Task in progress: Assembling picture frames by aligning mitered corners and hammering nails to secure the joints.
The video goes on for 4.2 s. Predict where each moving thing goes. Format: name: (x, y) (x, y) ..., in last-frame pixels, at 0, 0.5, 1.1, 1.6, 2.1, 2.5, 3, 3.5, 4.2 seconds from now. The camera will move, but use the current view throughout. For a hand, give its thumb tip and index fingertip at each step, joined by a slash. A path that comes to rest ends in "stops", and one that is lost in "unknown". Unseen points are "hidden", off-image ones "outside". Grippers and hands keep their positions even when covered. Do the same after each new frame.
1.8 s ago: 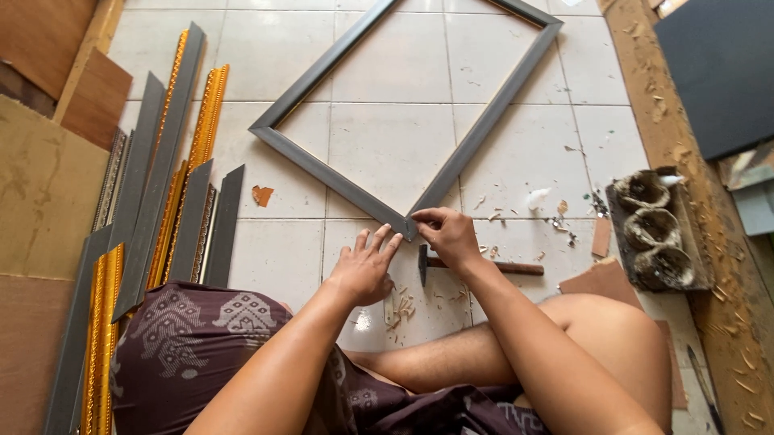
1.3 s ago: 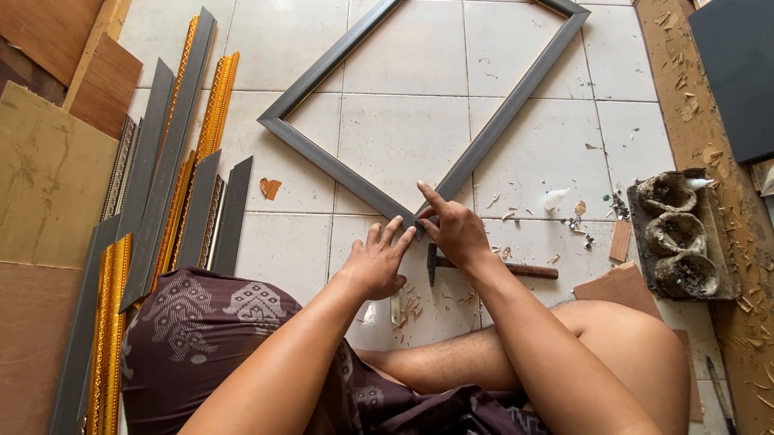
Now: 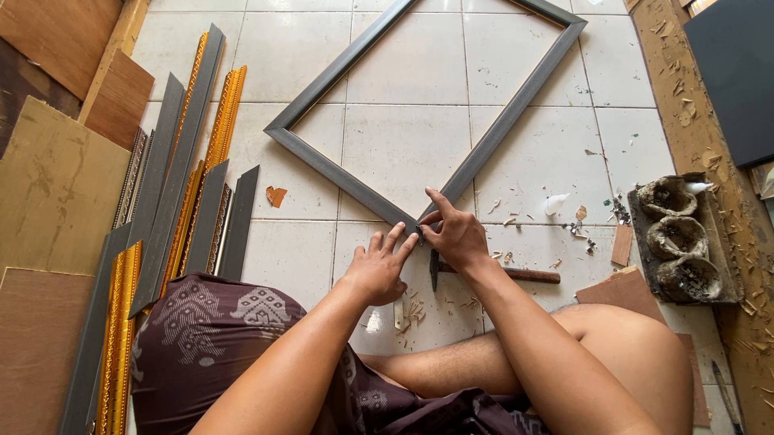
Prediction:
wooden-handled hammer: (493, 272) (491, 275) (462, 248) (459, 263) (462, 247) (457, 261) (459, 264) (481, 265) (464, 301)
left hand: (400, 287)/(414, 236) (397, 288)/(422, 243) (411, 283)/(423, 237) (415, 284)/(422, 241) (414, 281)/(422, 241) (415, 281)/(420, 242) (414, 282)/(421, 244) (420, 255)/(403, 233) (385, 202)/(394, 203)
right hand: (428, 229)/(427, 188) (456, 283)/(459, 270) (439, 230)/(434, 203) (430, 243)/(427, 222) (437, 227)/(435, 208) (430, 239)/(426, 222) (432, 241)/(429, 225) (448, 267)/(448, 268) (491, 185)/(457, 191)

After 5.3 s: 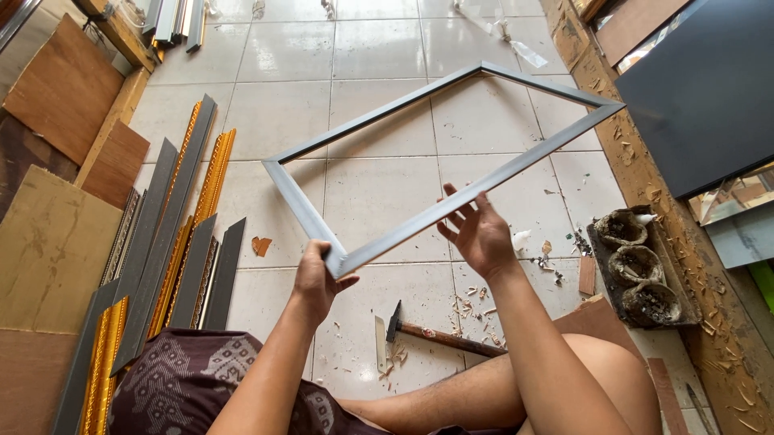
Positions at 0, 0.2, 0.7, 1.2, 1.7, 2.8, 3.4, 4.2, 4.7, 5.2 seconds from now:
grey picture frame: (429, 145) (423, 146) (364, 177) (360, 146) stops
small metal V-nail: hidden hidden hidden hidden hidden hidden (542, 243) (406, 254) (400, 261) (401, 264)
left hand: (323, 240)/(335, 249) (273, 253)/(299, 244) (265, 235)/(293, 228) (361, 212)/(344, 191) (383, 275)/(374, 246) (388, 304)/(406, 267) (370, 290)/(374, 280) (395, 306)/(405, 288) (396, 307)/(399, 298) (393, 312)/(396, 299)
right hand: (483, 189)/(467, 182) (450, 193)/(443, 177) (514, 196)/(496, 201) (454, 258)/(460, 259) (413, 276)/(409, 282) (549, 259)/(543, 250) (543, 245)/(548, 239) (411, 255)/(404, 242) (407, 260)/(403, 237) (409, 259)/(413, 235)

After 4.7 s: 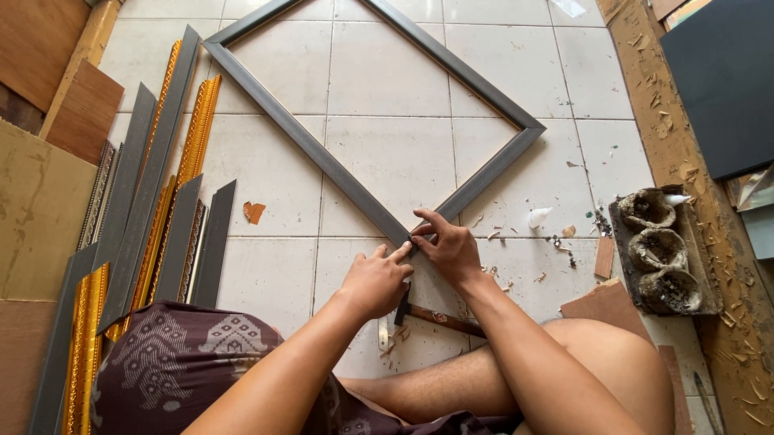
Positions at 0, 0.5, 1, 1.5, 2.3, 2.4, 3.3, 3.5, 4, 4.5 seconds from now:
wooden-handled hammer: (446, 320) (446, 320) (456, 296) (457, 262) (457, 257) (453, 271) (455, 265) (475, 270) (482, 298) (482, 298)
left hand: (403, 286)/(406, 276) (400, 291)/(404, 277) (386, 283)/(400, 245) (383, 289)/(409, 254) stops
right hand: (417, 237)/(415, 212) (421, 237)/(426, 210) (431, 306)/(432, 307) (435, 249)/(429, 222) (431, 243)/(433, 217) (427, 252)/(424, 230) (428, 249)/(422, 228) (441, 269)/(443, 263) (553, 247)/(544, 241) (551, 239)/(552, 230)

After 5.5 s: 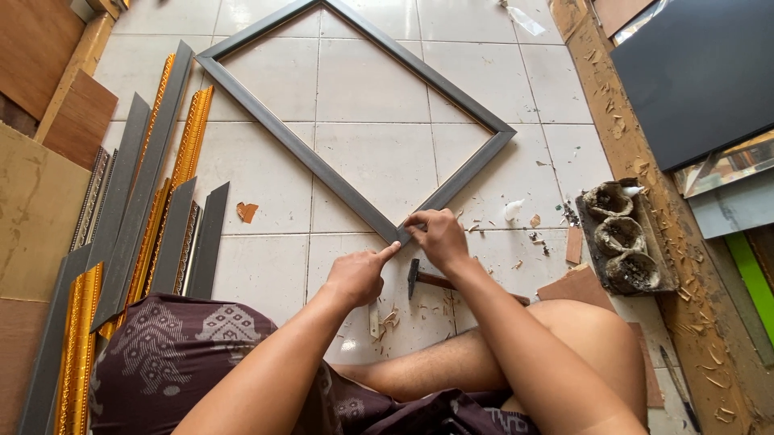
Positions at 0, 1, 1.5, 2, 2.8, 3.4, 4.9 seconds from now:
wooden-handled hammer: (462, 286) (462, 286) (462, 286) (462, 286) (462, 286) (462, 286) (457, 254)
right hand: (409, 232)/(405, 227) (399, 236)/(399, 226) (395, 235)/(395, 232) (402, 222)/(402, 220) (395, 234)/(395, 229) (399, 233)/(398, 228) (430, 237)/(432, 222)

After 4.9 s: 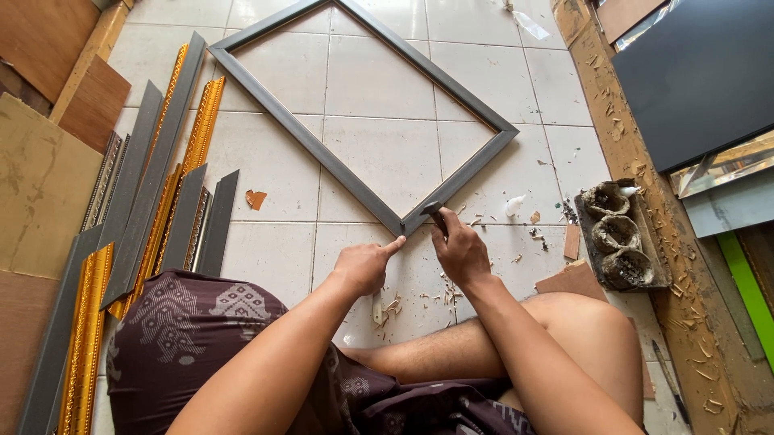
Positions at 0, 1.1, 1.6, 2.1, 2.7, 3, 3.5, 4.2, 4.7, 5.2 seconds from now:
grey picture frame: (364, 101) (364, 101) (364, 101) (364, 101) (364, 101) (361, 100) (340, 78) (402, 100) (401, 108) (406, 106)
wooden-handled hammer: (460, 247) (450, 246) (454, 252) (451, 255) (461, 255) (458, 281) (452, 277) stops
left hand: (377, 266)/(400, 240) (378, 274)/(400, 241) (378, 273)/(400, 240) (378, 272)/(401, 241) (376, 265)/(400, 238) (392, 224)/(364, 217) (371, 180)/(356, 182) (305, 163)/(315, 175) (351, 183)/(312, 183) (396, 254)/(391, 218)
right hand: (435, 227)/(436, 214) (420, 224)/(413, 202) (421, 231)/(411, 215) (418, 232)/(405, 215) (431, 247)/(426, 243) (420, 274)/(414, 269) (438, 198)/(426, 196) (543, 188)/(528, 186) (410, 230)/(410, 236) (533, 169)/(525, 188)

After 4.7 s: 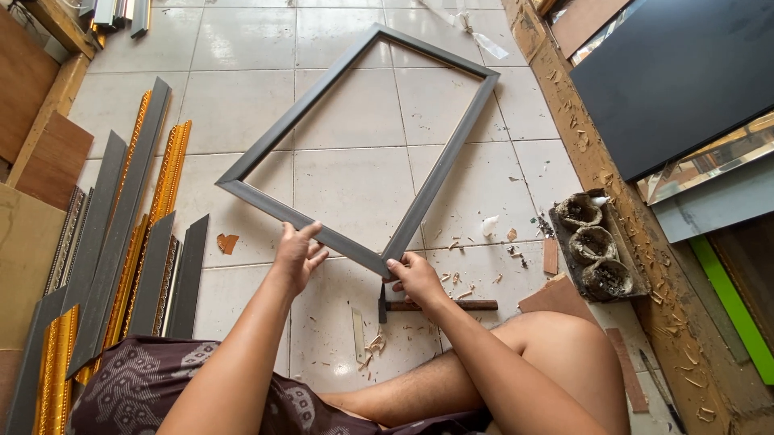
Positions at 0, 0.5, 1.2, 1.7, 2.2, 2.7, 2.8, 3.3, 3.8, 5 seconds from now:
small metal V-nail: hidden hidden hidden hidden hidden (555, 223) (543, 221) (395, 235) (381, 251) (373, 256)
left hand: (323, 222)/(285, 223) (375, 288)/(368, 251) (369, 298)/(378, 262) (376, 298)/(381, 266) (377, 296)/(382, 266) (375, 296)/(382, 266) (377, 287)/(384, 261) (362, 297)/(363, 271) (363, 308)/(369, 265) (370, 308)/(371, 268)
right hand: (388, 261)/(390, 267) (502, 192)/(498, 211) (551, 249)/(545, 243) (549, 238)/(544, 233) (552, 241)/(549, 237) (558, 224)/(562, 224) (542, 218)/(551, 212) (402, 237)/(390, 225) (381, 254)/(380, 247) (376, 257)/(372, 238)

